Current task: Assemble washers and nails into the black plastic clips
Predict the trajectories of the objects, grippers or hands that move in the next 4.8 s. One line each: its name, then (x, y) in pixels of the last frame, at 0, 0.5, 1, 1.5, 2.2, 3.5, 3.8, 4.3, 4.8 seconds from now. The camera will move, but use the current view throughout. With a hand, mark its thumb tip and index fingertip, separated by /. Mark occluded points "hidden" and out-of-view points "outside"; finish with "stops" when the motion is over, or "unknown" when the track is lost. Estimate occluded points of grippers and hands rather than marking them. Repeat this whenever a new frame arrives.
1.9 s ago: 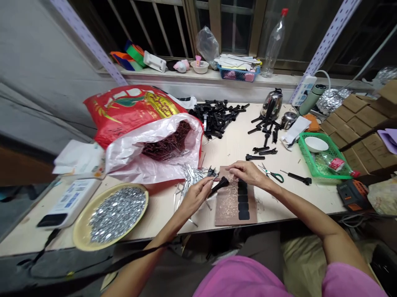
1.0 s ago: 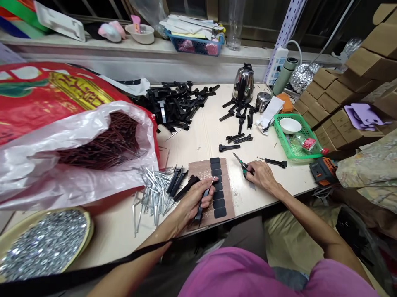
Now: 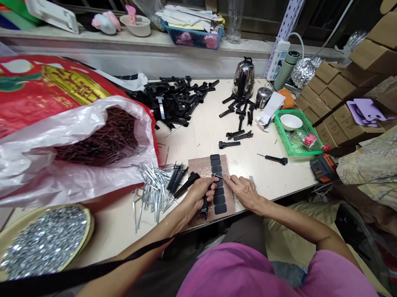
green-handled scissors: (227, 179) (222, 179) (232, 168) (247, 164) stops
left hand: (218, 177)/(217, 179) (219, 179)/(217, 178) (220, 178)/(218, 180) (221, 178)/(218, 180) (221, 176)/(221, 176) (218, 184)/(224, 182) (215, 185)/(222, 181) stops
right hand: (234, 186)/(221, 178) (233, 185)/(221, 177) (239, 177)/(232, 168) (238, 170)/(235, 163) (223, 167)/(221, 167) (221, 178)/(218, 179) (220, 179)/(218, 179) (217, 178)/(219, 180) (218, 176)/(212, 177)

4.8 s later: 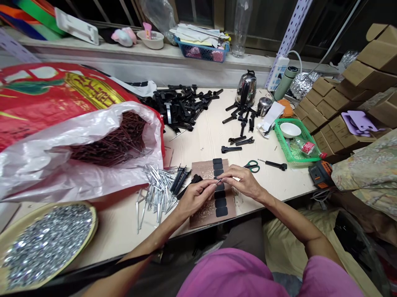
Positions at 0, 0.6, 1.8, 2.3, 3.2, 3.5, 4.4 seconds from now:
black plastic clip: hidden hidden (187, 213) (187, 212) (174, 200) (181, 200) (185, 204)
left hand: (218, 185)/(222, 186) (216, 188)/(221, 186) (217, 188)/(222, 193) (216, 182)/(215, 186) (192, 165)/(199, 168) (200, 165)/(206, 166) (208, 172)/(213, 168)
right hand: (222, 179)/(215, 179) (219, 183)/(218, 184) (221, 184)/(216, 185) (225, 169)/(221, 170) (205, 148)/(202, 151) (201, 159)/(204, 158) (212, 165)/(207, 166)

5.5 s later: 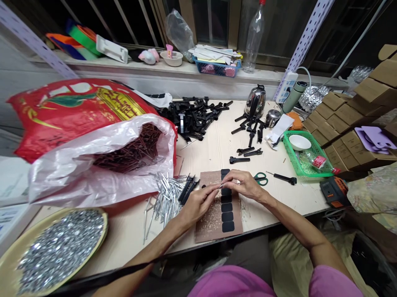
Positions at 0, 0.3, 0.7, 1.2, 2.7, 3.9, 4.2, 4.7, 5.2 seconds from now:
black plastic clip: hidden hidden hidden hidden (247, 198) (252, 280) (219, 250) hidden hidden
black plastic clip: (198, 194) (198, 194) (198, 194) (198, 194) (198, 194) (198, 194) (198, 194) (191, 187) (189, 193)
left hand: (218, 192)/(224, 188) (218, 191)/(225, 188) (220, 193)/(225, 192) (225, 191)/(224, 196) (203, 206)/(212, 190) (179, 204)/(184, 198) (133, 217)/(141, 210) (146, 223)/(154, 219) (172, 191)/(179, 193)
right hand: (222, 184)/(222, 187) (224, 185)/(222, 187) (221, 186)/(229, 188) (222, 182)/(227, 188) (235, 205)/(236, 209) (222, 258)/(229, 266) (208, 256)/(204, 267) (180, 207)/(185, 209) (179, 189)/(178, 192)

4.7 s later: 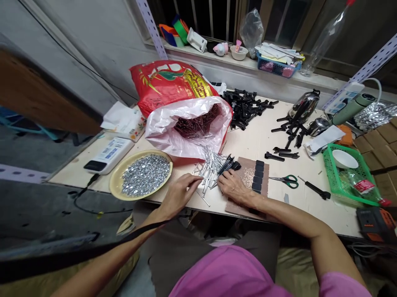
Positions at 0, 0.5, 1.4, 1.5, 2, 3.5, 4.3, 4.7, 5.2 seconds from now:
black plastic clip: (232, 168) (231, 171) (229, 179) (231, 180) (234, 184) stops
left hand: (201, 182)/(203, 182) (224, 164)/(225, 169) (247, 157)/(246, 161) (248, 158)/(247, 160) (253, 162)/(252, 163) (258, 169)/(254, 175) (258, 169)/(257, 173) (259, 168)/(257, 170) (260, 170)/(257, 174)
right hand: (219, 181)/(220, 185) (225, 166)/(223, 168) (247, 150)/(248, 151) (248, 152)/(249, 153) (253, 157)/(254, 158) (259, 167)/(254, 169) (258, 165)/(253, 168) (259, 162)/(254, 165) (260, 166)/(256, 169)

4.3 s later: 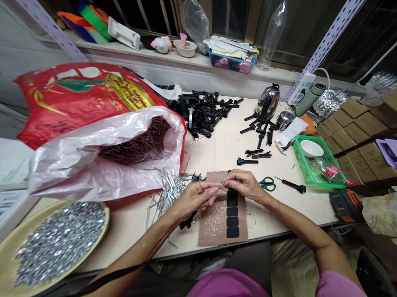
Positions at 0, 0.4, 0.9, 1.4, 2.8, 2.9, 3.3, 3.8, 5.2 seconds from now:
black plastic clip: (188, 219) (192, 217) (191, 219) (190, 221) (195, 218) (194, 219) (194, 221) hidden (211, 208)
left hand: (222, 189)/(227, 188) (225, 185)/(227, 184) (226, 188)/(227, 189) (226, 196)/(227, 199) (226, 190)/(229, 190) (225, 190)/(229, 190) (224, 192)/(229, 193) (221, 192)/(229, 189) (226, 178)/(227, 179)
right hand: (224, 181)/(220, 185) (225, 178)/(222, 181) (227, 182)/(225, 184) (227, 194)/(223, 191) (229, 185)/(225, 188) (229, 186)/(226, 188) (229, 190)/(227, 189) (230, 184)/(228, 187) (234, 174)/(231, 180)

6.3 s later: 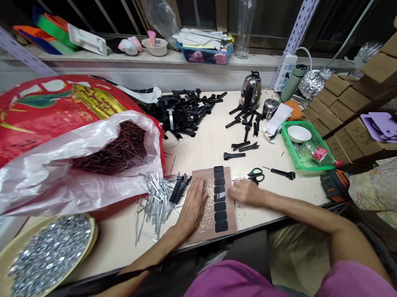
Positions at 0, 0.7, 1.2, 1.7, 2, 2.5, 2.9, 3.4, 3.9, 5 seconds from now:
black plastic clip: (230, 194) (230, 175) (232, 202) hidden hidden hidden hidden hidden hidden hidden
black plastic clip: (181, 191) (181, 191) (181, 191) (181, 191) (181, 191) (181, 191) (181, 191) (167, 179) (173, 206) (186, 210)
left hand: (205, 195)/(204, 178) (202, 195)/(203, 178) (202, 194)/(204, 179) (199, 195)/(204, 179) (201, 195)/(206, 180) (153, 190)/(158, 188) (179, 191)/(176, 194) (168, 186)/(163, 188) (182, 181)/(175, 178) (203, 177)/(204, 175)
right hand: (231, 193)/(235, 199) (232, 176)/(234, 181) (232, 204)/(234, 210) (208, 240)/(208, 262) (222, 182)/(215, 184) (225, 131)/(223, 132) (228, 136)/(224, 136) (220, 143)/(218, 145) (207, 175)/(208, 176) (203, 168)/(206, 168)

